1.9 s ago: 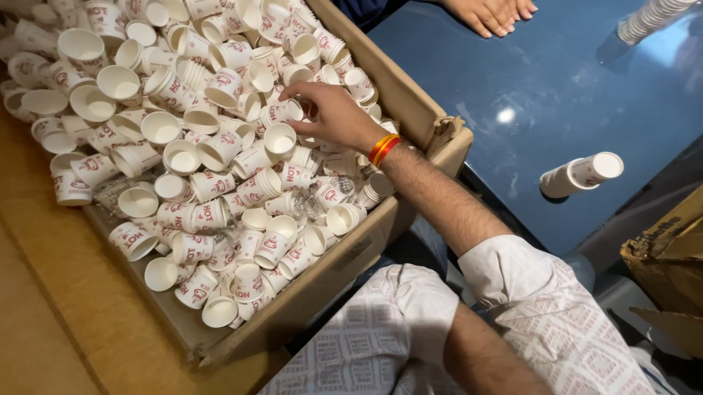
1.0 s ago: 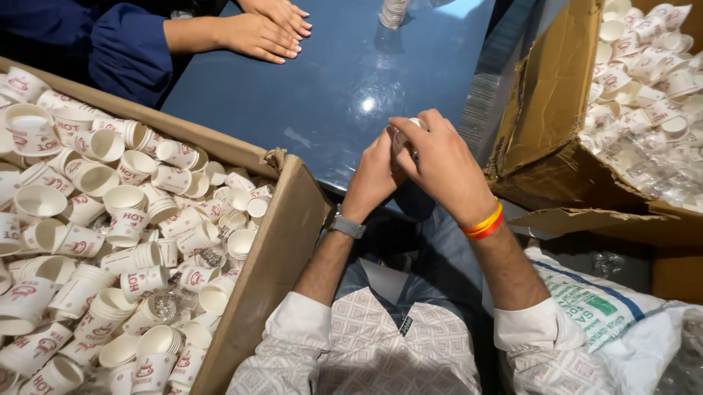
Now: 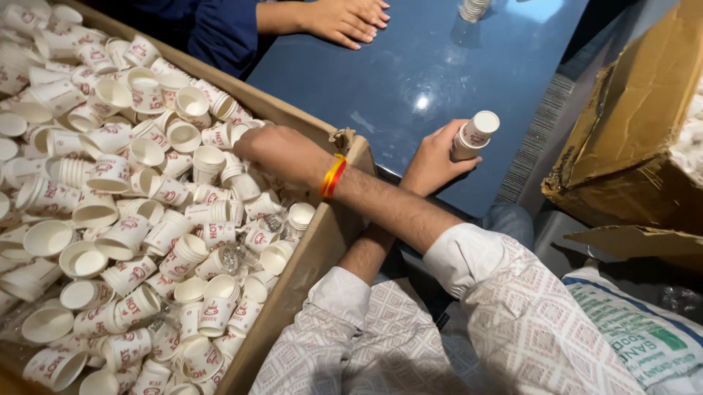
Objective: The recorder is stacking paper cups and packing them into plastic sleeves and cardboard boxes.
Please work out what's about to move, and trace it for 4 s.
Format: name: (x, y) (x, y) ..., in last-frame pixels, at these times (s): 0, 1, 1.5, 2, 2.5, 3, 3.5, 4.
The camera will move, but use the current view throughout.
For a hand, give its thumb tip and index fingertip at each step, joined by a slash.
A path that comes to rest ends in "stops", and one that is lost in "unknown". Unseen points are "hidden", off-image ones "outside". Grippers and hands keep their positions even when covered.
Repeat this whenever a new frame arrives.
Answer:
tall stack of paper cups: (472, 137) (472, 139) (480, 141) (484, 137) (491, 135) (500, 134) (516, 135) (516, 135)
short stack of paper cups: hidden hidden (522, 114) (498, 127) (499, 123) (506, 123) (514, 132) (514, 132)
clear plastic sleeve: hidden hidden hidden hidden hidden outside outside (439, 241)
left hand: (481, 160)/(473, 123) (482, 160)/(473, 123) (491, 163)/(483, 127) (489, 158)/(480, 125) (491, 163)/(479, 118) (494, 158)/(480, 114) (446, 182)/(445, 166) (469, 202)/(487, 200)
right hand: (259, 163)/(249, 156) (220, 159)/(191, 139) (494, 127)/(517, 106) (469, 152)/(509, 118) (487, 177)/(510, 148) outside outside (504, 204)/(506, 194)

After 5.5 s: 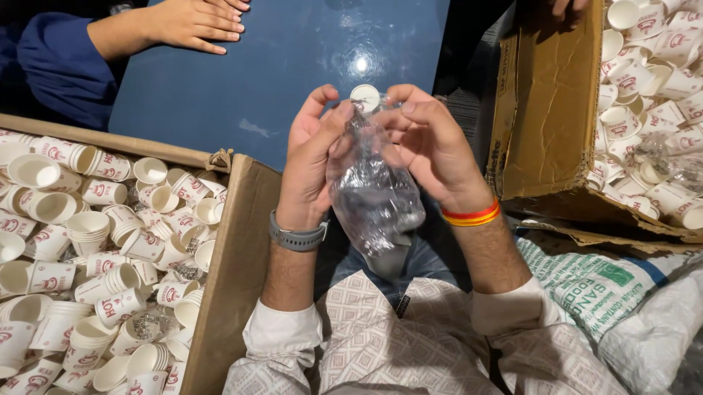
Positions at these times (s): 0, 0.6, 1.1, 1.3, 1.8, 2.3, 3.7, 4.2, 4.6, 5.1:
tall stack of paper cups: (365, 113) (365, 113) (365, 113) (365, 113) (359, 153) (374, 211) (365, 235) (361, 233) (360, 199) outside
clear plastic sleeve: (371, 187) (388, 143) (375, 126) (363, 101) (357, 154) (370, 198) (365, 235) (364, 233) (361, 199) outside
left hand: (340, 109)/(334, 94) (328, 97)/(313, 79) (346, 111)/(327, 96) (344, 116)/(332, 109) (346, 151)/(344, 131) (356, 162)/(337, 140) (332, 150)/(365, 156) (339, 151)/(369, 152) (306, 142)/(333, 152) (354, 130)/(340, 122)
right hand: (405, 102)/(387, 101) (383, 86)/(390, 82) (390, 97)/(394, 98) (387, 117)/(389, 113) (383, 142)/(385, 134) (410, 182)/(408, 172) (373, 207)/(381, 164) (357, 222)/(368, 207) (361, 236)/(361, 192) outside

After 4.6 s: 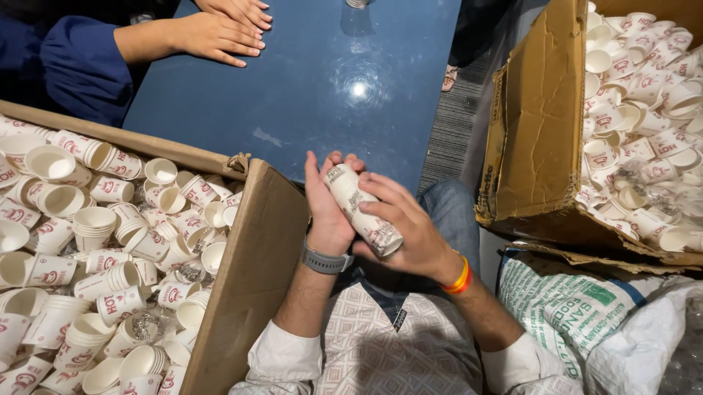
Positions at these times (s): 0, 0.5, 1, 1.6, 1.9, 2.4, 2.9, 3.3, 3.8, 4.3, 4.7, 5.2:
tall stack of paper cups: (361, 210) (390, 2) outside outside stops
clear plastic sleeve: (361, 210) (390, 2) outside outside stops
stack of small paper cups: hidden hidden hidden hidden hidden hidden hidden hidden hidden hidden (290, 97) (331, 117)
left hand: (308, 151)/(335, 162) (356, 141)/(343, 133) (356, 142)/(344, 136) (354, 134)/(344, 130) (349, 135)/(339, 131) (334, 140)/(323, 138) (328, 141)/(318, 139) (329, 142)/(318, 139) (328, 142)/(319, 143) (327, 143)/(318, 144) (339, 140)/(292, 113) (341, 142)/(312, 121)
right hand: (362, 246)/(364, 203) (374, 3)/outside outside/(387, 3) (366, 139)/(387, 96) (523, 157)/(526, 144) (170, 278)/(149, 260) (171, 203)/(137, 195) (149, 200)/(111, 192) (214, 212)/(183, 191) (197, 204)/(168, 190) (246, 126)/(250, 88) (252, 129)/(257, 116)

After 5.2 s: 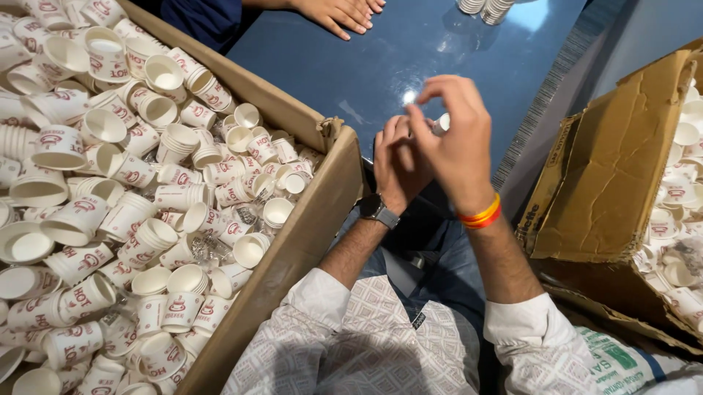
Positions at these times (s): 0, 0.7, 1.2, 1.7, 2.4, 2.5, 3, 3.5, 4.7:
stack of small paper cups: (439, 125) (442, 137) (442, 137) (442, 137) (442, 137) (442, 137) (442, 137) (442, 137) (443, 155)
white printed paper cup: hidden (298, 131) (478, 102) (453, 131) hidden hidden hidden hidden hidden
white printed paper cup: hidden hidden hidden hidden hidden hidden hidden (219, 135) (455, 147)
left hand: (443, 151)/(424, 123) (442, 151)/(425, 132) (447, 152)/(430, 133) (440, 152)/(427, 121) (444, 153)/(425, 132) (444, 154)/(425, 133) (444, 153)/(425, 136) (446, 153)/(426, 137) (448, 163)/(434, 135)
right hand: (400, 112)/(413, 101) (288, 144)/(290, 107) (467, 98)/(491, 78) (438, 139)/(455, 133) (227, 152)/(221, 132) (236, 154)/(233, 140) (233, 171)/(231, 128) (225, 163)/(231, 122) (442, 159)/(456, 134)

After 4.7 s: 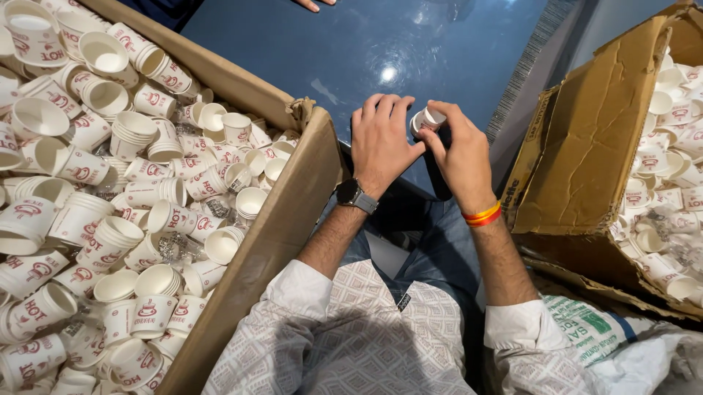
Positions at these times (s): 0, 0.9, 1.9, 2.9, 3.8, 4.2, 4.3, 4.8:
stack of small paper cups: (421, 126) (415, 128) (416, 121) (422, 111) (419, 116) (417, 115) (418, 111) (419, 106)
white printed paper cup: hidden hidden hidden (214, 139) (456, 97) (427, 106) hidden hidden
right hand: (418, 130)/(432, 102) (423, 129)/(442, 93) (375, 122)/(383, 106) (229, 156)/(196, 116) (439, 108)/(444, 79) (412, 125)/(415, 98) (408, 128)/(408, 81) (218, 114)/(201, 97)

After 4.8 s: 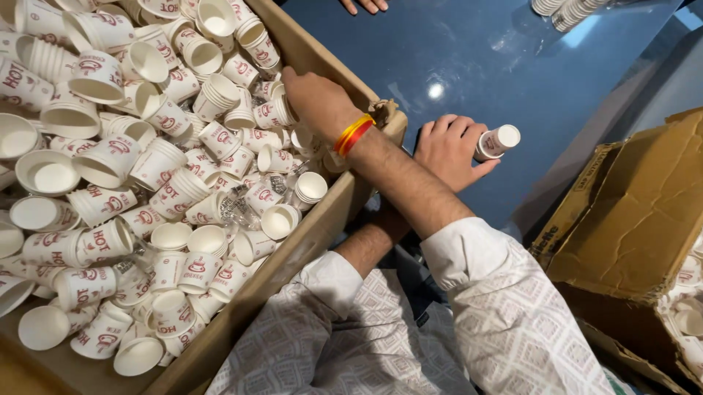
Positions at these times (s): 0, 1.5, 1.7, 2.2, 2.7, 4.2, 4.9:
white printed paper cup: hidden (446, 72) (444, 79) (525, 125) (520, 145) hidden hidden
right hand: (305, 100)/(297, 81) (440, 84)/(441, 51) (441, 93)/(443, 71) (523, 124)/(535, 121) (501, 141)/(539, 132) (495, 133)/(510, 129) (266, 169)/(263, 144)

